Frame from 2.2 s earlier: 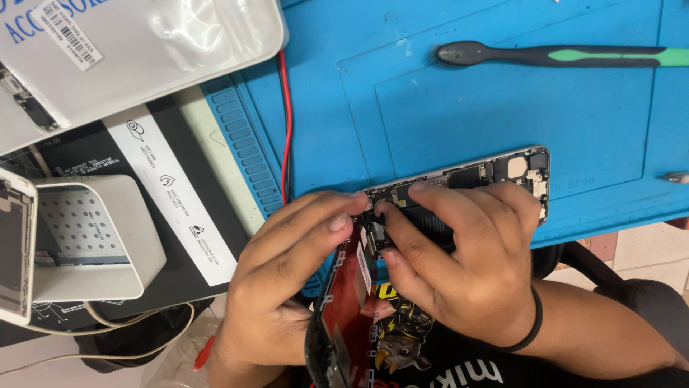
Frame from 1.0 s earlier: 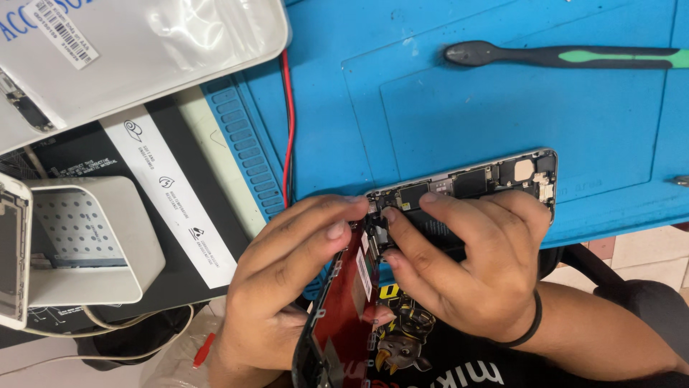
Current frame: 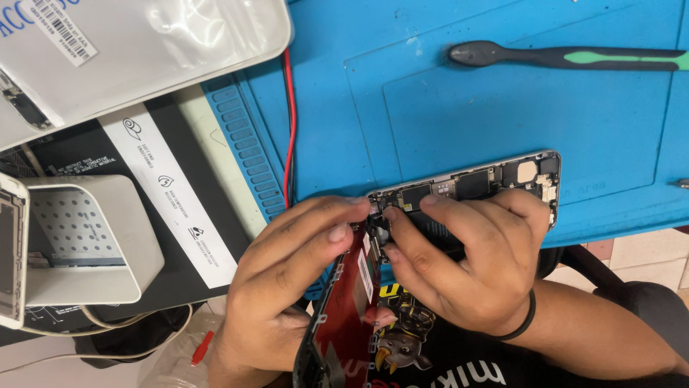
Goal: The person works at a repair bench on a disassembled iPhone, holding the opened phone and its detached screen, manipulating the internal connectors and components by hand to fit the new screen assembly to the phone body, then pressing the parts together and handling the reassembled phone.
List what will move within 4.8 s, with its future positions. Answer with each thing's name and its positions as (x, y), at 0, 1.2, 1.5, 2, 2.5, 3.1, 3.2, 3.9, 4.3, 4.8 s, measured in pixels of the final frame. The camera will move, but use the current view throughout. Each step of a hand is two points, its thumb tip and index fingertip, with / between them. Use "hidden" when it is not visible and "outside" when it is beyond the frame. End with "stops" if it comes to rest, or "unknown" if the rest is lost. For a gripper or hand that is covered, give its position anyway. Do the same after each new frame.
red-backed replacement phone screen: (338, 315) (338, 318) (340, 320) (341, 330) (345, 333) (353, 323) (354, 323) (354, 323) (349, 322) (347, 323)
right hand: (392, 243)/(391, 216) (392, 244)/(392, 217) (395, 244)/(394, 222) (396, 246)/(397, 215) (398, 239)/(398, 217) (402, 241)/(408, 202) (394, 253)/(406, 200) (397, 247)/(402, 207) (401, 249)/(404, 211) (399, 249)/(408, 210)

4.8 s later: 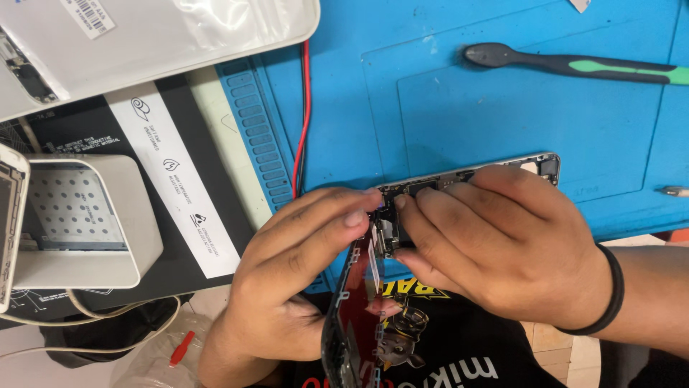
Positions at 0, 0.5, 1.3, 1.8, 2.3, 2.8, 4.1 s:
red-backed replacement phone screen: (355, 310) (350, 312) (347, 306) (356, 262) (346, 247) (356, 253) (369, 275)
opened iPhone body with exposed battery: (469, 196) (470, 199) (460, 215) (456, 219) (466, 210) (473, 201) (466, 201)
left hand: (396, 309)/(367, 211) (396, 309)/(367, 211) (392, 309)/(364, 207) (400, 308)/(366, 211) (404, 304)/(365, 199) (414, 302)/(379, 213) (414, 302)/(380, 196)
right hand: (403, 242)/(415, 203) (407, 262)/(405, 214) (446, 197)/(435, 173) (432, 266)/(417, 199) (470, 252)/(446, 190) (483, 247)/(436, 201) (460, 241)/(426, 190)

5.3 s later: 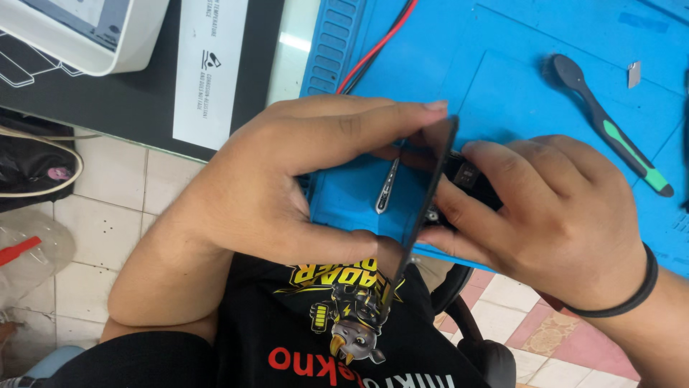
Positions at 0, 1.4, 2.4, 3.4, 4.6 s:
red-backed replacement phone screen: (420, 205) (419, 206) (410, 216) (307, 148) (233, 138)
opened iPhone body with exposed battery: (465, 189) hidden hidden (446, 204) (460, 210)
left hand: (389, 263)/(425, 115) (366, 240)/(427, 113) (355, 245)/(419, 119) (344, 250)/(357, 89) (179, 228)/(292, 60)
right hand: (425, 228)/(444, 185) (433, 184)/(443, 151) (418, 160)/(428, 122) (411, 218)/(456, 176) (390, 246)/(428, 201)

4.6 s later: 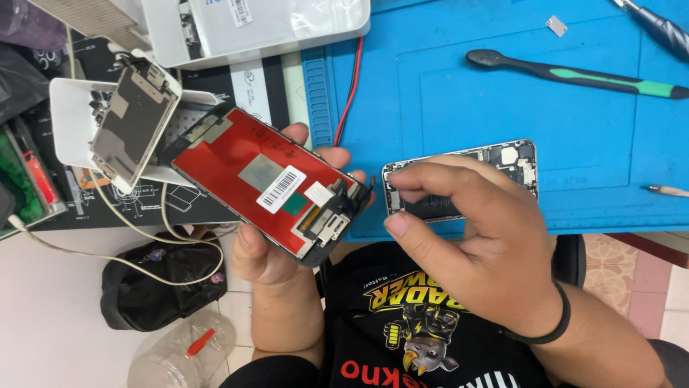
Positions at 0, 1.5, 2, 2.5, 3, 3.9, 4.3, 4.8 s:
red-backed replacement phone screen: (269, 183) (300, 309) (316, 312) (333, 298) (344, 281) (355, 277) (351, 275) (347, 276)
left hand: (245, 231)/(297, 132) outside/(343, 218) outside/(383, 218) outside/(403, 227) outside/(413, 219) outside/(423, 221) outside/(420, 219) outside/(418, 219)
right hand: (392, 223)/(401, 180) (444, 374)/(454, 351) outside/(477, 377) outside outside/(488, 369) outside/(497, 384) outside/(490, 377) outside/(487, 383)

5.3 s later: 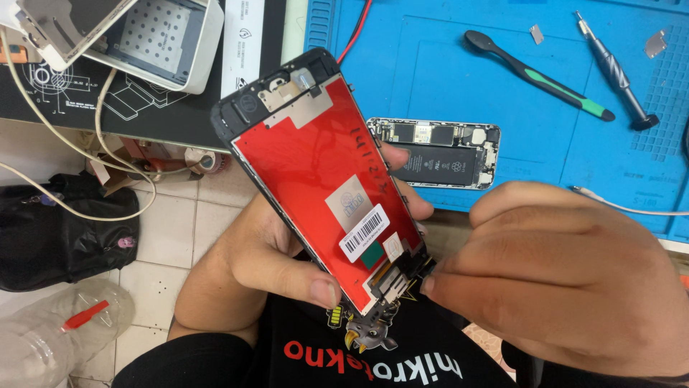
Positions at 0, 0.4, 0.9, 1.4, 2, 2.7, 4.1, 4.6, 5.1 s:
red-backed replacement phone screen: (321, 183) (317, 182) (318, 181) (323, 179) (407, 176) (324, 171) hidden hidden (325, 99)
left hand: (328, 297)/(395, 151) (333, 297)/(394, 149) (325, 292)/(392, 148) (334, 298)/(389, 146) (405, 255)/(411, 145) (314, 242)/(324, 142) (299, 121)/(310, 53) (302, 127)/(315, 61) (315, 151)/(324, 68)
right hand: (466, 315)/(442, 282) (450, 317)/(438, 277) (453, 316)/(435, 284) (445, 299)/(443, 261) (451, 241)/(455, 127) (479, 101)/(464, 114) unknown

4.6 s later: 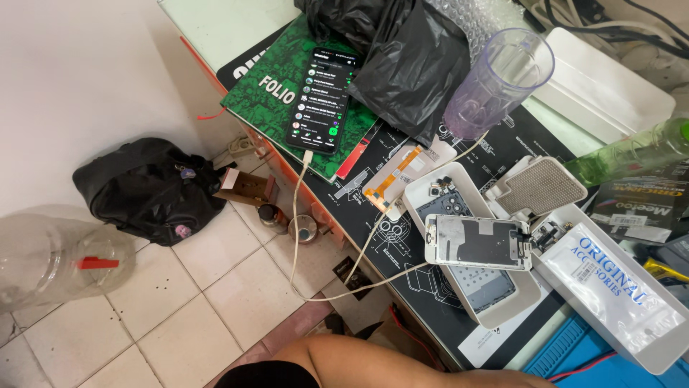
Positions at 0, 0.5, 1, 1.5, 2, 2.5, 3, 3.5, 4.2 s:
left hand: outside/(575, 387) outside outside outside outside outside outside outside outside

